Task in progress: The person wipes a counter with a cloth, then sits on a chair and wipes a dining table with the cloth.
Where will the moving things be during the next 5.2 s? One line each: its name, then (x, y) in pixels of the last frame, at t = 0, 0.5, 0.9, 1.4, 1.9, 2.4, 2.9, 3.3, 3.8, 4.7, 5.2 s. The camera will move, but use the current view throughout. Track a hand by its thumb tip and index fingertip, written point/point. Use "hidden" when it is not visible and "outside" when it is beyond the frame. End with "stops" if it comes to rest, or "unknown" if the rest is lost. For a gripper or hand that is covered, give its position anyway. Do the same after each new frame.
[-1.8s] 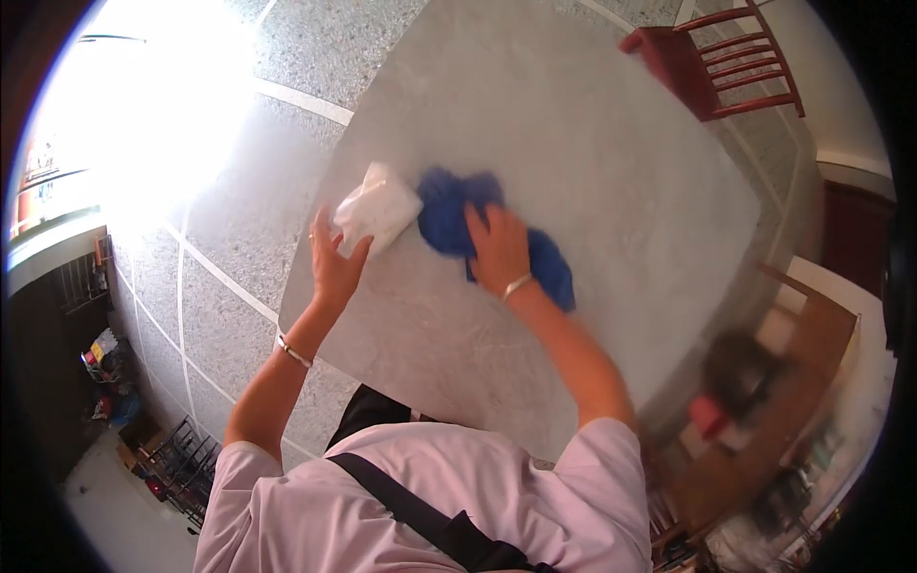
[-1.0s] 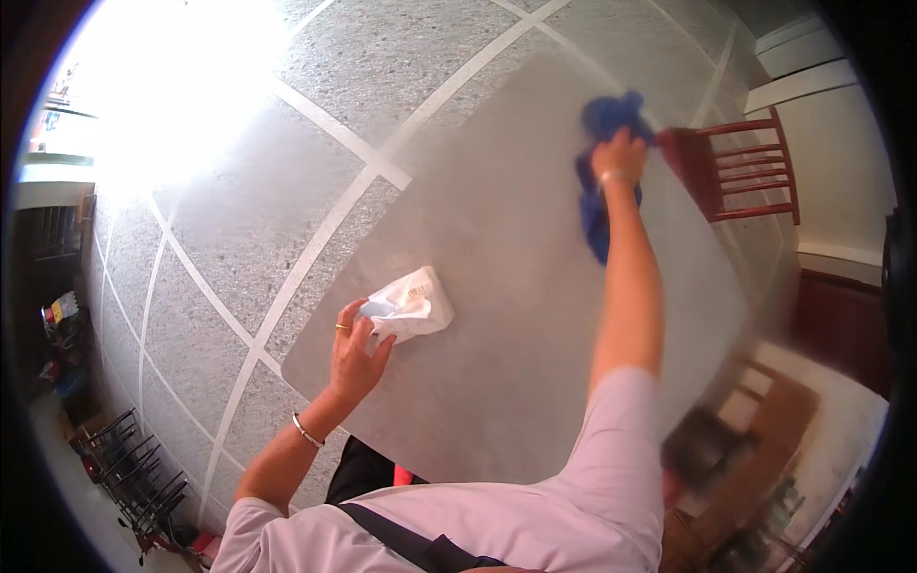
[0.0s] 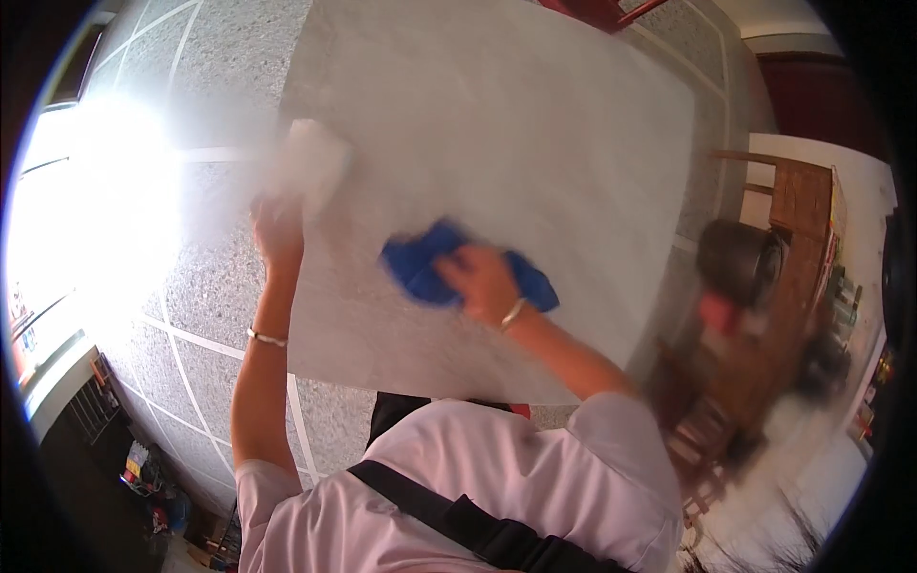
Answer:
blue cloth: (451, 268) (631, 165) (479, 199) (563, 302) (521, 243) (455, 340) (534, 346) (358, 311) (332, 261) (439, 326) (338, 321)
white tissue pack: (311, 165) (334, 165) stops
left hand: (294, 198)/(288, 194) (335, 219)/(306, 199) (332, 329)/(315, 312) (328, 408)/(317, 395) (329, 424)/(320, 412) (329, 425)/(319, 412) (330, 428)/(320, 418) (324, 428)/(315, 418) (334, 399)/(341, 395) (330, 385)/(348, 386) (343, 390)/(357, 384)
right hand: (461, 284)/(445, 264) (630, 155)/(642, 140) (476, 222)/(466, 188) (564, 313)/(587, 295) (512, 253)/(523, 231) (467, 357)/(464, 332) (522, 346)/(550, 334) (361, 329)/(361, 301) (345, 260)/(322, 239) (441, 338)/(446, 314) (355, 334)/(336, 311)

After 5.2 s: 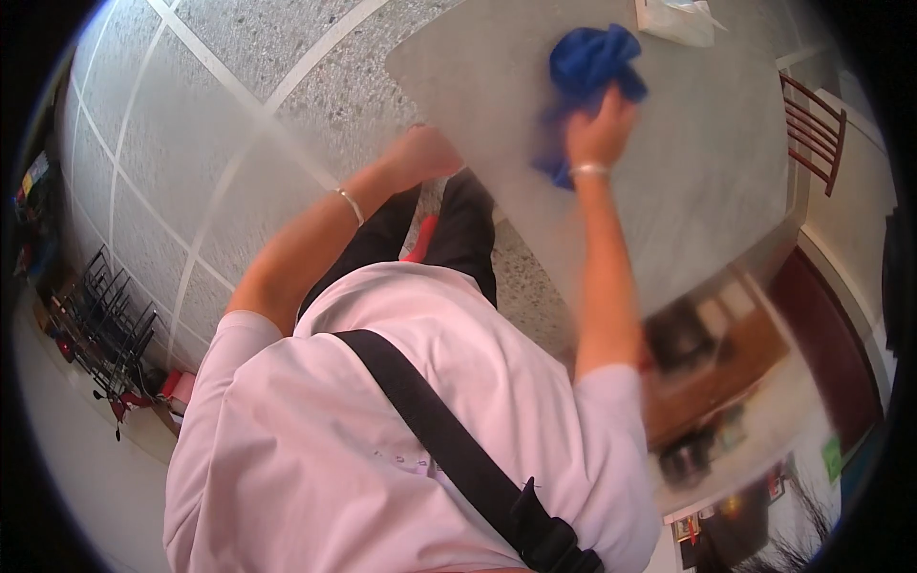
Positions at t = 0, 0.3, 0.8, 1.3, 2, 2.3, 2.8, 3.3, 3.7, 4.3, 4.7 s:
blue cloth: (587, 86) (523, 94) (459, 155) (558, 31) (490, 156) (500, 155) (615, 288) (637, 337) (590, 371) (592, 373) (596, 385)
left hand: (450, 147)/(457, 155) (448, 144)/(462, 154) (443, 128)/(463, 137) (451, 136)/(470, 154) (437, 162)/(449, 166) (393, 153)/(399, 162) (528, 244)/(527, 248) (626, 318)/(620, 314) (685, 343)/(676, 345) (709, 350)/(700, 335) (702, 345)/(713, 330)
right hand: (585, 110)/(609, 80) (535, 123)/(534, 85) (473, 194)/(473, 152) (558, 39)/(566, 11) (492, 195)/(493, 153) (484, 167)/(494, 142) (610, 295)/(616, 288) (630, 341)/(644, 344) (595, 376)/(597, 376) (593, 379)/(598, 377) (596, 390)/(599, 388)

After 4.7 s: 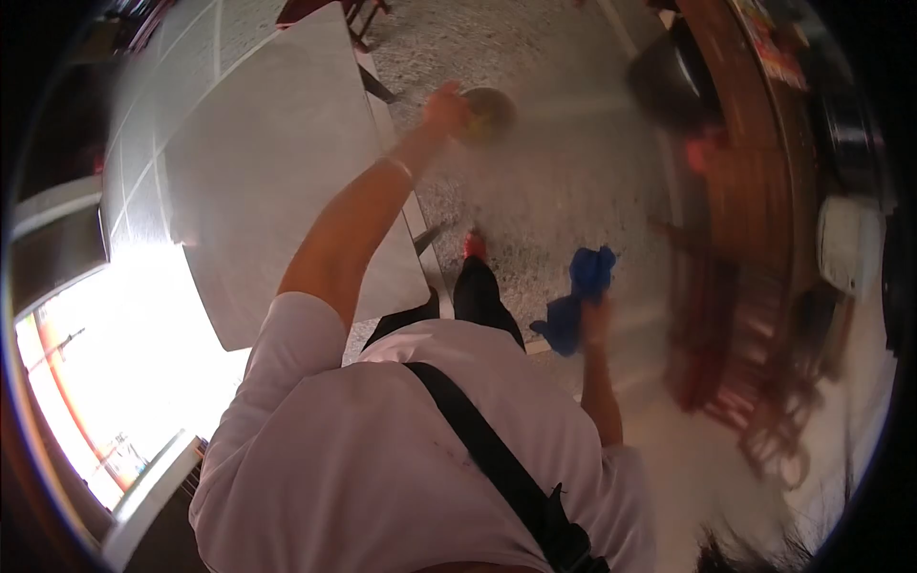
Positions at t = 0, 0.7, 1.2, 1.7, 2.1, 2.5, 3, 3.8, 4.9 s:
blue cloth: (580, 294) (552, 234) (378, 252) (297, 299) (342, 247) (335, 247) (308, 250) (329, 246) (330, 241)
left hand: (486, 115)/(475, 89) (512, 191)/(487, 163) (358, 261)/(355, 234) (301, 334)/(304, 307) (343, 404)/(349, 402) (359, 418)/(367, 416) (354, 409)/(359, 407) (359, 408)/(367, 407) (367, 420)/(373, 416)
right hand: (584, 301)/(600, 288) (569, 227)/(574, 217) (399, 253)/(404, 228) (315, 299)/(296, 269) (367, 269)/(353, 230) (348, 266)/(334, 233) (322, 273)/(301, 247) (334, 262)/(320, 235) (357, 255)/(343, 225)

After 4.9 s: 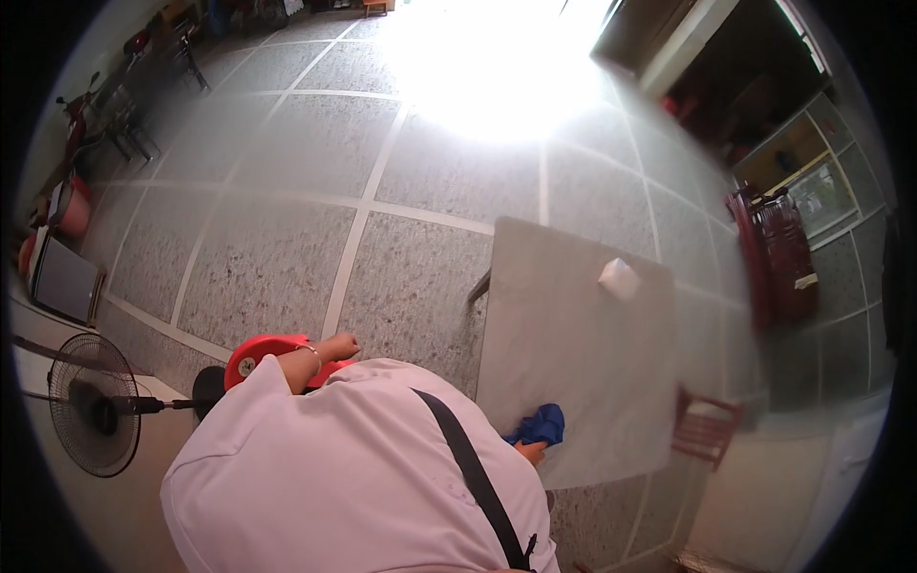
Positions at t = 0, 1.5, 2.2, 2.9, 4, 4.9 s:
left hand: (359, 351)/(355, 353) (367, 351)/(364, 351) (357, 391)/(349, 393) (374, 389)/(369, 386) (376, 379)/(377, 380) (371, 391)/(369, 389)

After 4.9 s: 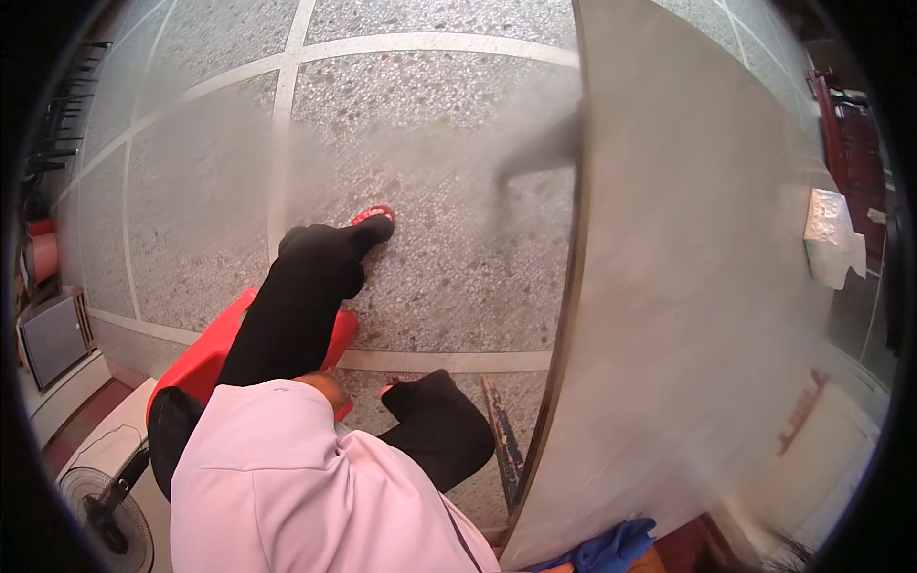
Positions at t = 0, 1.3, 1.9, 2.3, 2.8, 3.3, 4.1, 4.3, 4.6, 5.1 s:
blue cloth: hidden (603, 545) (611, 554) (617, 538) (617, 513) (641, 538) stops
left hand: (347, 382)/(345, 374) (415, 364)/(413, 353) (389, 377)/(389, 363) (390, 379)/(390, 366) (389, 368)/(389, 356) (440, 535)/(459, 554) (541, 552)/(577, 544) (537, 551)/(573, 543) (539, 553)/(575, 544) (541, 561)/(585, 550)

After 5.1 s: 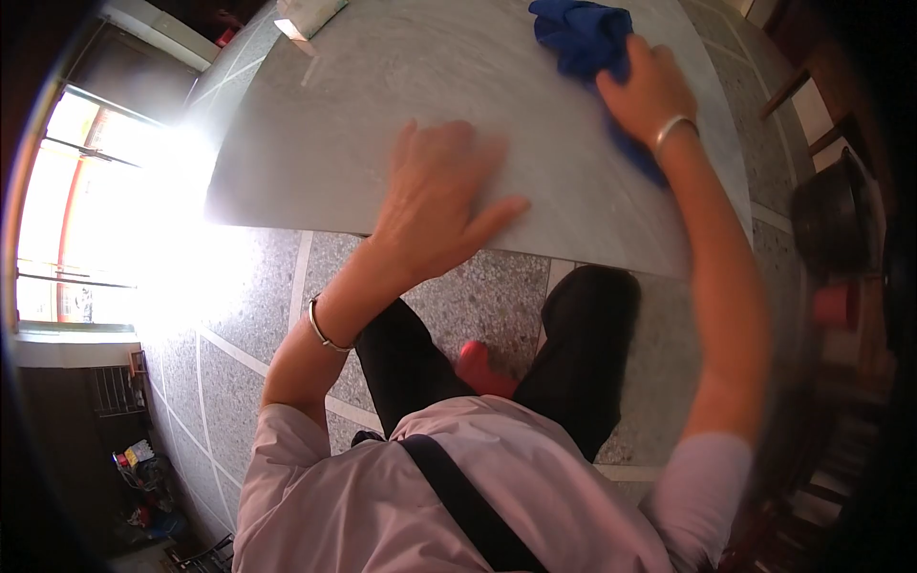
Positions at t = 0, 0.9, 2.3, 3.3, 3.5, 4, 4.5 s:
left hand: (514, 202)/(498, 141) (480, 204)/(468, 160) (463, 194)/(445, 157) (462, 196)/(444, 153) (463, 183)/(448, 136) (455, 188)/(443, 143) (404, 177)/(397, 127)

